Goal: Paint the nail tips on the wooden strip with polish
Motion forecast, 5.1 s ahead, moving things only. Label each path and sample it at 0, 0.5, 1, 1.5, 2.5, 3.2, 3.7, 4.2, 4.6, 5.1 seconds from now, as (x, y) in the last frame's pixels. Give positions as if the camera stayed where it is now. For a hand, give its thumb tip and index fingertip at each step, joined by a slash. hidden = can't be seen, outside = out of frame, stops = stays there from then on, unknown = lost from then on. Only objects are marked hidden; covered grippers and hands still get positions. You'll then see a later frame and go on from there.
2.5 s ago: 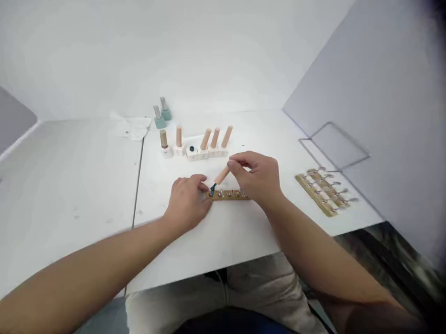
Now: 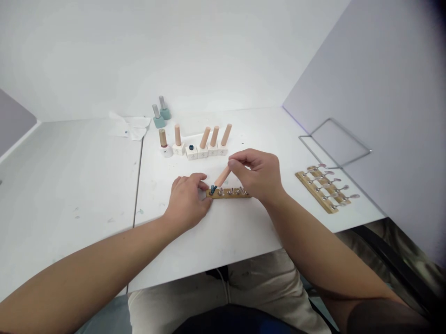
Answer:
nail polish brush with peach cap: (222, 176) (224, 171) (225, 169) (224, 171) (225, 168) (233, 147) (192, 126) (190, 134) (190, 135) (187, 137)
right hand: (232, 161)/(230, 164) (235, 157)/(231, 162) (236, 156)/(233, 161) (235, 157)/(232, 162) (238, 155)/(234, 160) (246, 135)/(245, 128) (198, 115)/(196, 116) (194, 123)/(194, 127) (195, 123)/(193, 127) (191, 124)/(189, 130)

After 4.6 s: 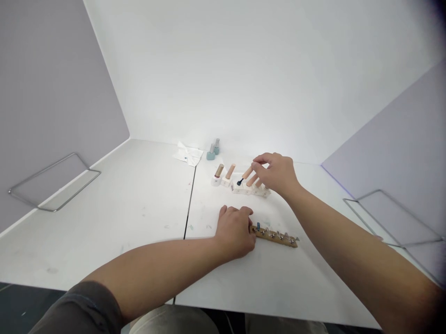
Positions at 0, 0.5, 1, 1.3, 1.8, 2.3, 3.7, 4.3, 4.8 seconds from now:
nail polish brush with peach cap: (247, 173) (244, 174) (242, 177) (242, 177) (242, 177) (242, 177) (289, 214) (279, 217) (281, 208)
right hand: (254, 165)/(251, 168) (250, 165)/(247, 169) (248, 167)/(246, 172) (247, 168)/(246, 174) (248, 169)/(247, 174) (249, 169)/(246, 174) (298, 202)/(297, 204) (287, 204)/(285, 208) (293, 199)/(289, 202)

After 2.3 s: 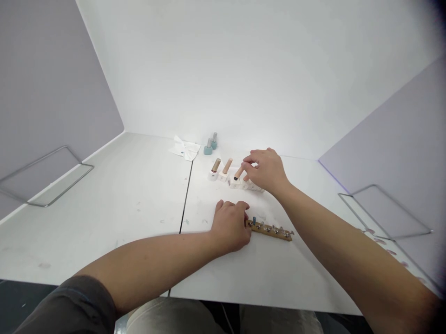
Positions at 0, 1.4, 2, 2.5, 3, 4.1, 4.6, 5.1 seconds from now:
nail polish brush with peach cap: (239, 172) (284, 208) (275, 211) (277, 203) (273, 208) (277, 205) (277, 203) (279, 200)
right hand: (245, 163)/(243, 168) (293, 197)/(293, 199) (282, 199)/(280, 202) (289, 194)/(285, 196) (281, 196)/(277, 198) (287, 193)/(284, 197) (289, 193)/(285, 196) (291, 192)/(286, 195)

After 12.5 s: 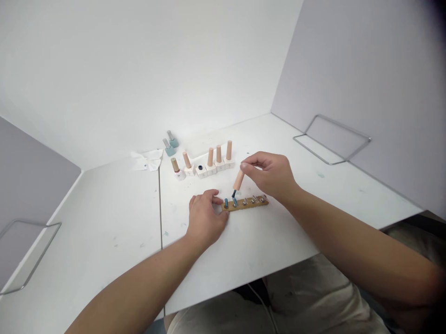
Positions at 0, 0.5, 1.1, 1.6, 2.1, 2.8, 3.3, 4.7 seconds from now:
nail polish brush with peach cap: (239, 179) (239, 177) (239, 183) (240, 186) (239, 180) (241, 194) (238, 177) (240, 178)
right hand: (244, 165)/(243, 169) (245, 163)/(244, 168) (242, 168)/(242, 173) (242, 169)/(241, 174) (244, 166)/(242, 170) (242, 178)/(241, 182) (243, 164)/(242, 168) (245, 164)/(244, 169)

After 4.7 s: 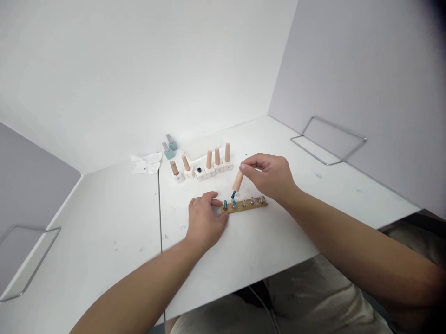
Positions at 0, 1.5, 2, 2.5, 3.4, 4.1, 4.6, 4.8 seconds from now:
nail polish brush with peach cap: (238, 180) (236, 178) (238, 195) (237, 181) (236, 186) (237, 180) (236, 179) (235, 186)
right hand: (243, 166)/(242, 171) (243, 166)/(240, 175) (239, 179)/(238, 184) (242, 167)/(240, 173) (238, 172)/(237, 177) (243, 165)/(240, 171) (241, 165)/(239, 172) (235, 172)/(235, 177)

